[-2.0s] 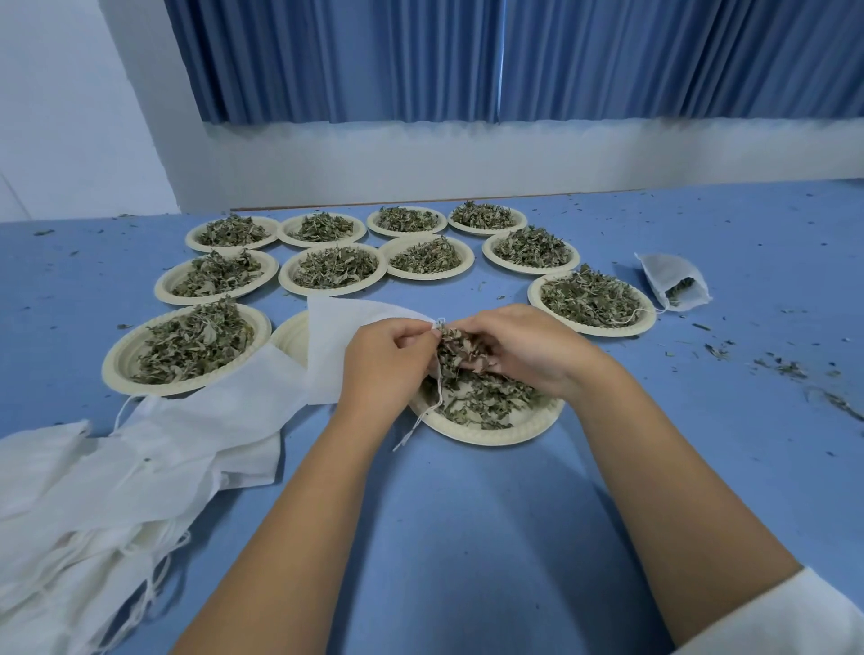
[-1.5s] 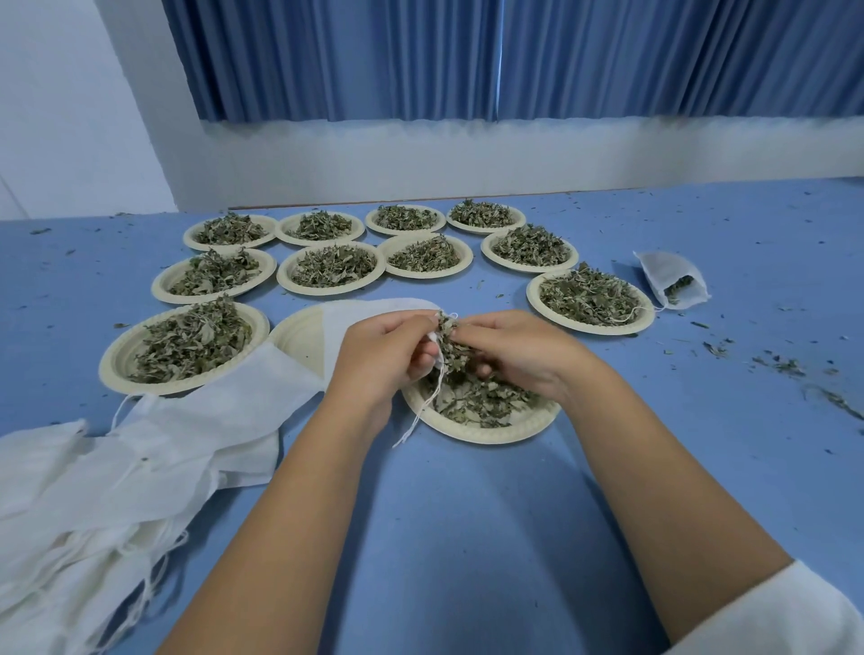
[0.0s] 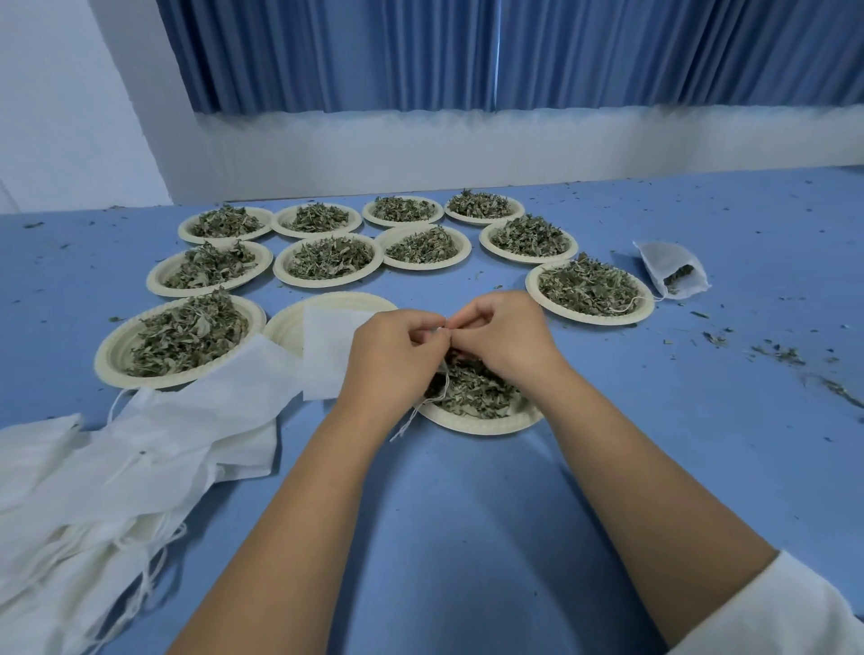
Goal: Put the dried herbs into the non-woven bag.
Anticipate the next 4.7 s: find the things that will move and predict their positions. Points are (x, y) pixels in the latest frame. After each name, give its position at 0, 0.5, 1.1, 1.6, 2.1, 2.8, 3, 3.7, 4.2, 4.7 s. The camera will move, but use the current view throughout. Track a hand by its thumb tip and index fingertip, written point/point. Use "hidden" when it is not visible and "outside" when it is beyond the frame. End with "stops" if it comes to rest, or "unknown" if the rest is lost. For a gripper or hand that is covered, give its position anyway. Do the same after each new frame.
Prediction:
white non-woven drawstring bag: (332, 346) (326, 344) (450, 341) (434, 330) (432, 333) (432, 342) (435, 348) (431, 337) (430, 337) (423, 332)
dried herbs: (473, 386) (471, 374) (475, 390) (473, 384) (470, 378) (471, 384) (470, 386) (470, 386) (465, 380) (468, 366)
left hand: (441, 328)/(450, 319) (419, 322)/(441, 325) (442, 318)/(457, 321) (421, 307)/(430, 307) (417, 306)/(430, 309) (423, 310)/(437, 316) (429, 313)/(443, 316) (415, 319)/(424, 312) (411, 315)/(422, 315) (402, 314)/(414, 314)
right hand: (440, 335)/(446, 333) (435, 328)/(446, 316) (452, 333)/(456, 334) (446, 317)/(443, 321) (454, 326)/(453, 313) (438, 332)/(441, 332) (438, 325)/(428, 323) (461, 346)/(453, 341) (449, 400)/(436, 357) (450, 344)/(453, 332)

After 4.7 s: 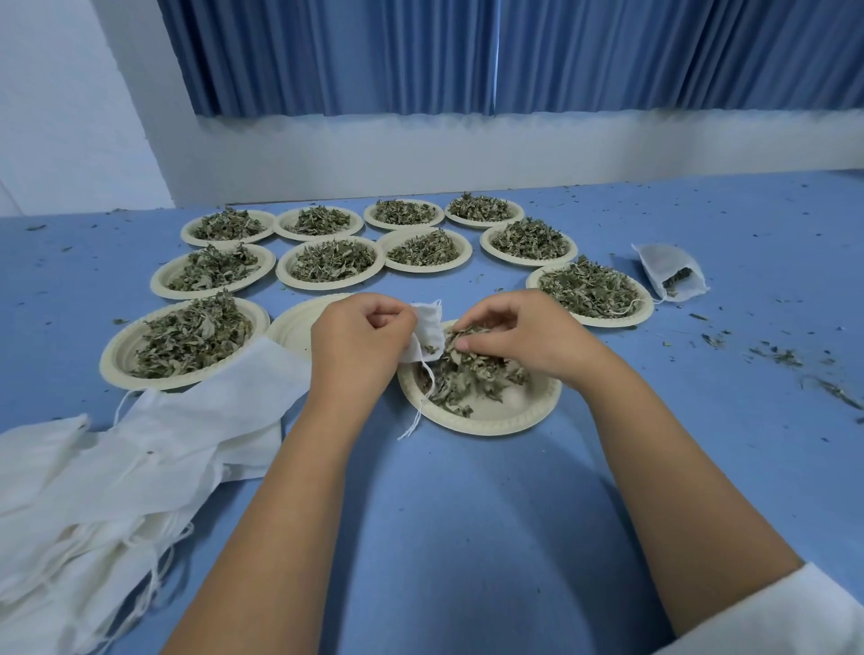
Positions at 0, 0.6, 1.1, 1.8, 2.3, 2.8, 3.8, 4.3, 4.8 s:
white non-woven drawstring bag: (425, 334) (437, 335) (427, 342) (427, 355) (438, 339) (455, 338) (432, 342) (420, 324) (428, 330)
dried herbs: (470, 367) (471, 333) (448, 342) (450, 370) (453, 367) (459, 386) (449, 376) stops
left hand: (405, 316)/(417, 316) (422, 312)/(436, 316) (415, 314)/(435, 320) (425, 319)/(440, 331) (432, 314)/(441, 323) (450, 320)/(462, 329) (423, 309)/(434, 313) (399, 302)/(411, 303) (409, 306)/(421, 307)
right hand: (452, 346)/(455, 334) (467, 283)/(471, 272) (431, 321)/(452, 292) (445, 340)/(433, 333) (437, 331)/(448, 310) (454, 335)/(464, 326) (451, 343)/(419, 333) (452, 324)/(454, 323) (443, 326)/(452, 322)

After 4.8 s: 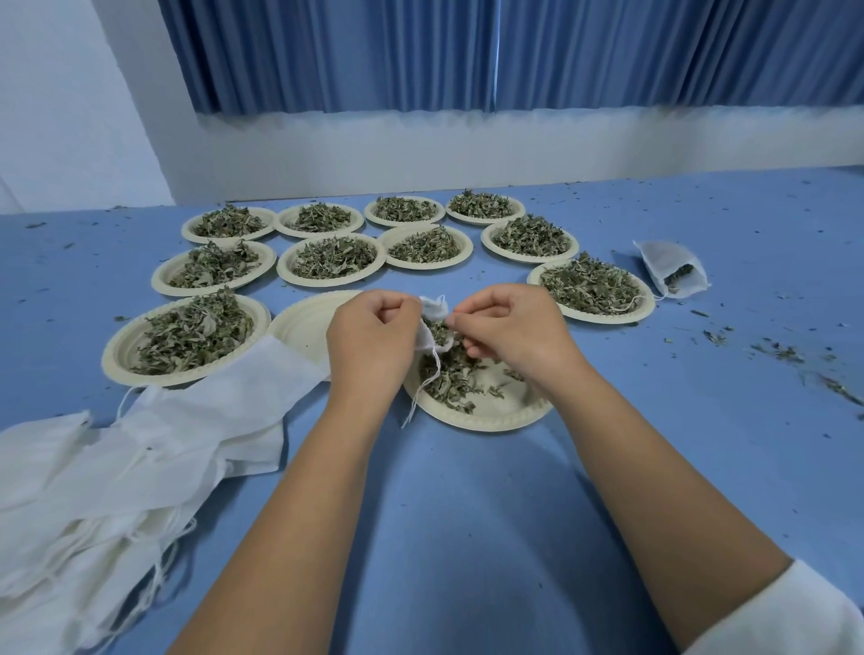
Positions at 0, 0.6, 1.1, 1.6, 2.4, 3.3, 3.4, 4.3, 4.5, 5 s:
white non-woven drawstring bag: (429, 327) (431, 326) (420, 329) (417, 330) (423, 338) (433, 345) (432, 347) (427, 335) (432, 337) (439, 348)
dried herbs: (452, 370) (452, 370) (455, 364) (448, 372) (458, 341) (458, 338) (456, 338) (445, 339) (450, 336) (476, 397)
left hand: (410, 302)/(422, 304) (403, 300)/(416, 303) (392, 299)/(405, 305) (392, 300)/(403, 305) (411, 301)/(420, 306) (430, 309)/(436, 317) (428, 308)/(436, 314) (413, 304)/(423, 305) (417, 311)/(429, 309) (430, 314)/(440, 313)
right hand: (444, 322)/(453, 319) (483, 312)/(450, 315) (432, 390)/(434, 331) (424, 389)/(430, 374) (441, 340)/(442, 324) (452, 327)/(441, 308) (444, 330)/(444, 313) (437, 329)/(440, 332) (449, 324)/(447, 323) (441, 326)/(458, 310)

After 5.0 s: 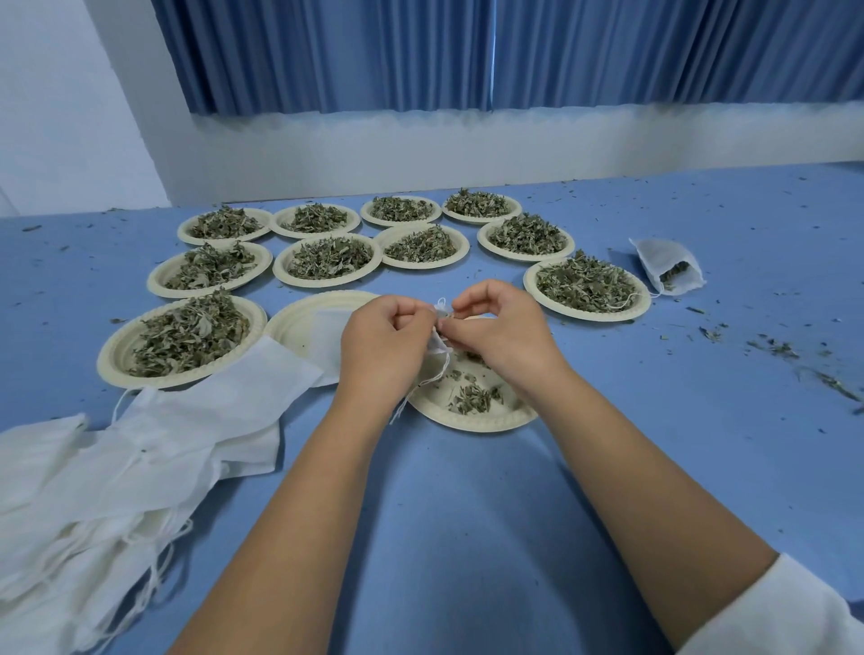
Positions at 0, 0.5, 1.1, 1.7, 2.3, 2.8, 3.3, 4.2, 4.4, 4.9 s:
white non-woven drawstring bag: (435, 347) (427, 342) (420, 330) (425, 333) (425, 333) (419, 333) (420, 333) (418, 332) (424, 332) (418, 342)
dried herbs: (471, 397) (471, 397) (471, 397) (471, 397) (473, 391) (456, 393) (447, 393) (470, 351) (458, 327) (428, 321)
left hand: (425, 313)/(436, 312) (414, 309)/(429, 309) (401, 297)/(414, 303) (403, 307)/(417, 319) (403, 309)/(414, 327) (398, 307)/(411, 322) (399, 308)/(408, 323) (396, 308)/(407, 322) (404, 308)/(417, 311) (415, 305)/(425, 308)
right hand: (437, 325)/(453, 309) (443, 336)/(414, 337) (446, 348)/(405, 334) (487, 319)/(458, 327) (490, 348)/(453, 363) (480, 367)/(439, 359) (449, 417)/(415, 378) (447, 364)/(442, 362) (444, 327)/(443, 319) (423, 333)/(419, 313)

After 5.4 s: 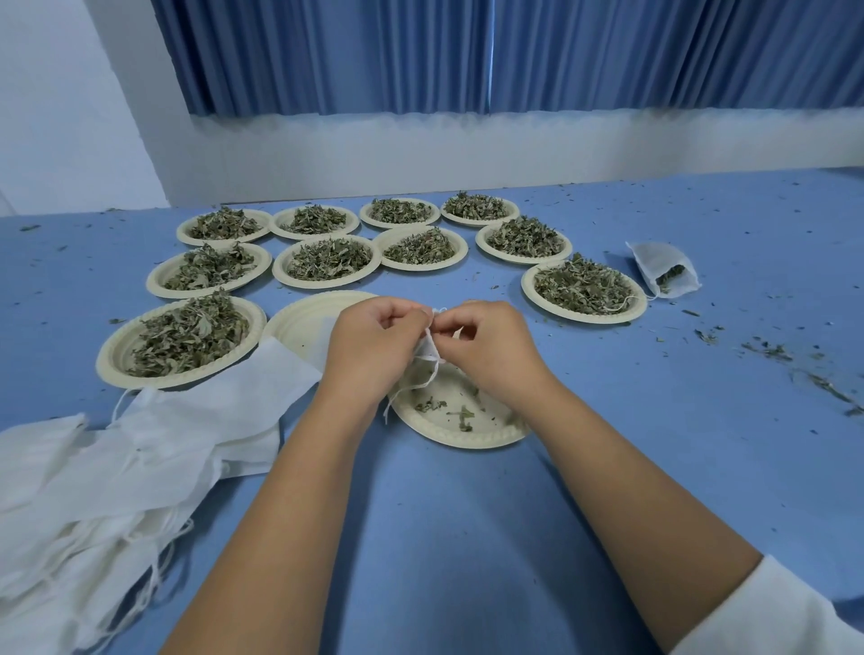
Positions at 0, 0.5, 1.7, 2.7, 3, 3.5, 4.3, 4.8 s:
white non-woven drawstring bag: (425, 346) (413, 333) (414, 333) (413, 351) (417, 362) (414, 333) (411, 306) (426, 302)
left hand: (423, 312)/(433, 317) (393, 301)/(405, 304) (395, 306)/(407, 309) (412, 313)/(403, 309) (409, 323)/(415, 332) (398, 300)/(404, 308) (380, 276)/(390, 281) (403, 278)/(412, 284)
right hand: (431, 336)/(425, 341) (471, 384)/(438, 367) (430, 418)/(411, 412) (420, 339)/(415, 329) (422, 343)/(401, 341) (425, 342)/(403, 349) (423, 332)/(411, 327) (433, 338)/(421, 347)

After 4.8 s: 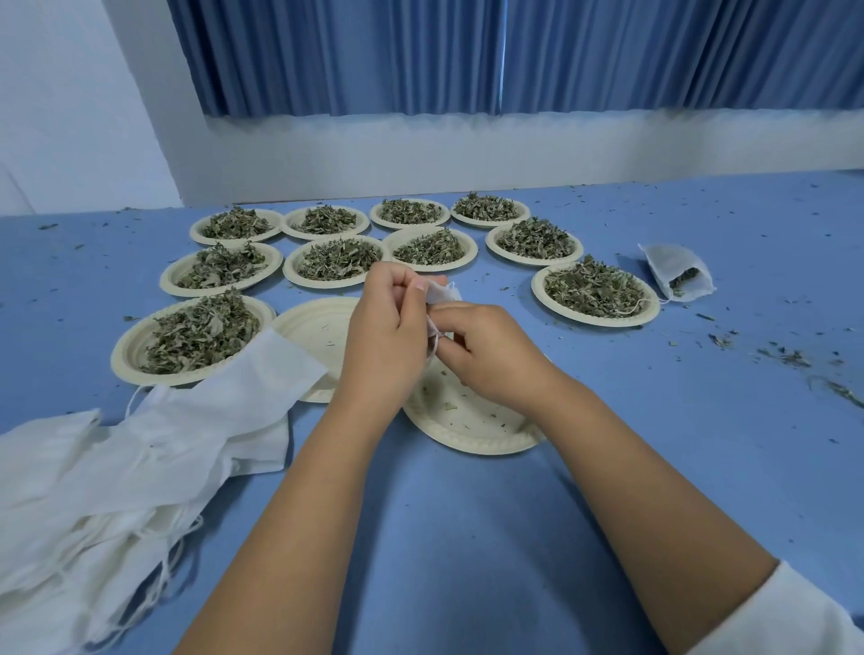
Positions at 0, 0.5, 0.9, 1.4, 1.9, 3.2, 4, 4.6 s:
white non-woven drawstring bag: (436, 303) (439, 320) (440, 325) (431, 322) (425, 325) stops
left hand: (414, 278)/(423, 285) (411, 285)/(416, 297) (413, 286)/(419, 297) (401, 286)/(408, 296) (392, 284)/(400, 293) (403, 292)/(409, 301) stops
right hand: (443, 339)/(431, 348) (488, 361)/(482, 373) (492, 350)/(475, 371) (486, 364)/(440, 377) (451, 406)/(428, 386) (529, 275)/(516, 288) (446, 320)/(440, 316) (444, 421)/(443, 420)

